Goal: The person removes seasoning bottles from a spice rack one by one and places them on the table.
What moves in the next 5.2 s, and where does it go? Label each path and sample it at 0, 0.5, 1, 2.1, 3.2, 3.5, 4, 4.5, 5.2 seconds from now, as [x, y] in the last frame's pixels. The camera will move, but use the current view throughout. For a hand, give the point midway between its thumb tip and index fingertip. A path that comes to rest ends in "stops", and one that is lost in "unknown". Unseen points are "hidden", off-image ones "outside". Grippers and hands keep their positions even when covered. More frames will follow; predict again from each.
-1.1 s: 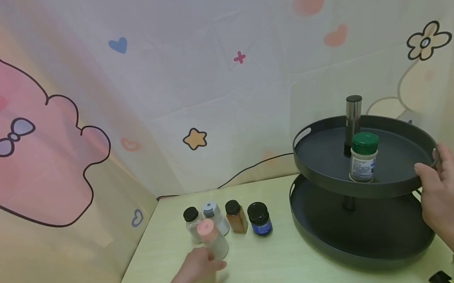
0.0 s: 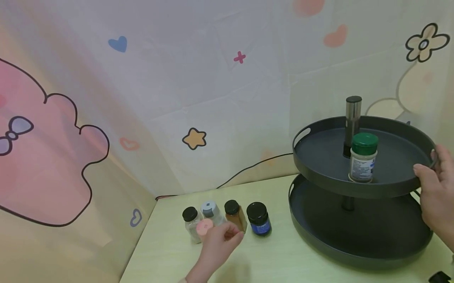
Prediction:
left hand: [241, 229] [256, 220] [266, 209] [301, 182] [330, 167] [336, 165] [348, 161] [355, 165] [361, 166]

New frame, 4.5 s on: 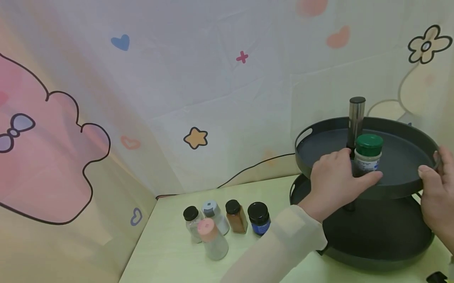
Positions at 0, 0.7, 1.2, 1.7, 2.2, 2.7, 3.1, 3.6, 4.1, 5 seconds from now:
green-capped seasoning bottle: [367, 160] [367, 160] [363, 158] [357, 153] [346, 147] [337, 146] [333, 149] [323, 161] [312, 174] [302, 206]
left hand: [358, 166] [364, 167] [358, 163] [353, 156] [345, 150] [338, 147] [335, 151] [326, 163] [317, 174] [307, 203]

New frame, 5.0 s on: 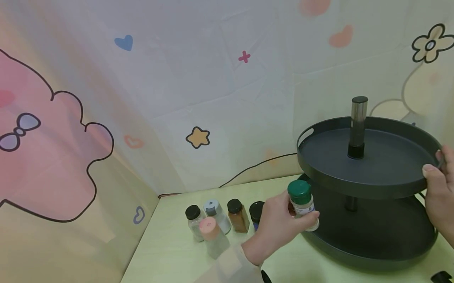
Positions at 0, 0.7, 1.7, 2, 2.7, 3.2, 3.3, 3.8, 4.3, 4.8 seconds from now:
green-capped seasoning bottle: [304, 205] [290, 216] [268, 223] [264, 223] [258, 225] [254, 228] [253, 228] [251, 231] [248, 232] [247, 232]
left hand: [308, 203] [294, 213] [273, 218] [269, 219] [263, 220] [258, 222] [257, 223] [255, 226] stops

